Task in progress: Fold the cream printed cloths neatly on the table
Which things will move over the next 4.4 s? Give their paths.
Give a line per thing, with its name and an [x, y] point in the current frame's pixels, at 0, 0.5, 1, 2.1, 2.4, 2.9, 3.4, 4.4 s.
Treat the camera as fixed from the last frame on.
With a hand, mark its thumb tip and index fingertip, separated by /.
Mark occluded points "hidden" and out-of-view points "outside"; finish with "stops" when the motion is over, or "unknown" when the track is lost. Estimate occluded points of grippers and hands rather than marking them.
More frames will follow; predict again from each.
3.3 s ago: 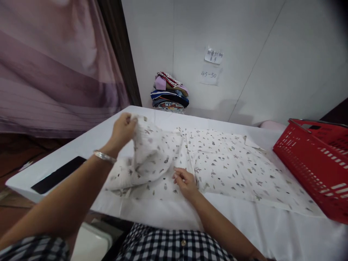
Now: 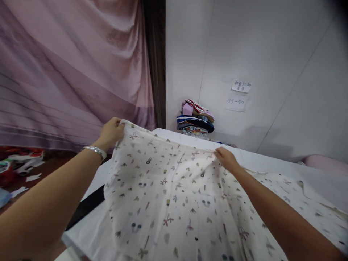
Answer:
cream printed cloth: [207, 207] [198, 201] [199, 200] [188, 169] [188, 169] [202, 174] [205, 175] [194, 188]
left hand: [125, 121]/[124, 121] [142, 120]/[140, 121] [157, 139]/[152, 136] [203, 191]/[203, 181] [213, 205]/[215, 193] [210, 203]/[213, 191] [216, 202]/[215, 191] unknown
right hand: [215, 152]/[214, 152] [212, 143]/[211, 144] [205, 151]/[205, 151] [309, 222]/[304, 213] outside outside [344, 218]/[340, 219] [266, 213]/[266, 203]

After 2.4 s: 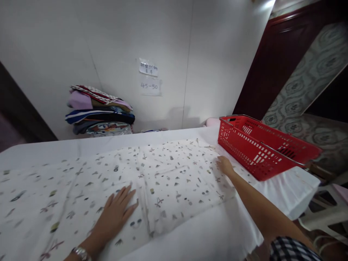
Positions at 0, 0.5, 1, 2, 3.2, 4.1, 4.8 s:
cream printed cloth: [117, 181] [122, 181] [117, 182] [112, 195] [111, 188] [119, 187] [120, 187]
right hand: [218, 161]/[216, 157] [216, 155]/[220, 153] [210, 154]/[210, 155] [178, 178]/[179, 170] [143, 205]/[142, 198] [136, 217]/[134, 197] [137, 214]/[137, 194]

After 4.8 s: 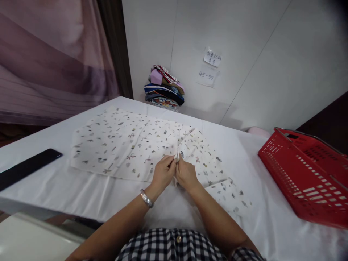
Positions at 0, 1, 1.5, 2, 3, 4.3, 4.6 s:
cream printed cloth: [158, 146] [155, 145] [159, 148] [166, 141] [188, 154] stops
left hand: [176, 160]/[180, 162] [179, 155]/[181, 152] [193, 156]/[196, 149] [187, 139]/[188, 139] [196, 127]/[195, 127] [203, 128]/[202, 130] [203, 127]/[201, 130]
right hand: [177, 163]/[178, 151] [177, 164]/[177, 153] [222, 141]/[218, 140] unknown

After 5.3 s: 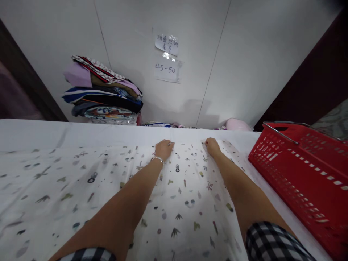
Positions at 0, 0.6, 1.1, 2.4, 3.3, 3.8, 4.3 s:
cream printed cloth: [159, 197] [161, 198] [160, 199] [162, 195] [162, 195] [113, 203] [111, 204]
left hand: [173, 143]/[171, 147] [173, 143]/[171, 145] [173, 143]/[170, 145] [184, 154]/[183, 147] [191, 220]/[190, 193] outside outside
right hand: [208, 144]/[205, 144] [206, 142]/[206, 140] [195, 145]/[192, 145] [220, 149]/[222, 146] [264, 189]/[261, 183] [278, 239]/[281, 248] [272, 219]/[272, 220]

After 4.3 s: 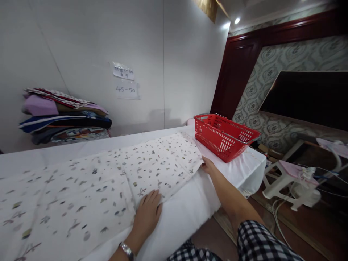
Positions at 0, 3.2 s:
cream printed cloth: [111, 185] [133, 184]
left hand: [160, 204]/[162, 196] outside
right hand: [199, 156]/[200, 156] [159, 213]/[152, 204]

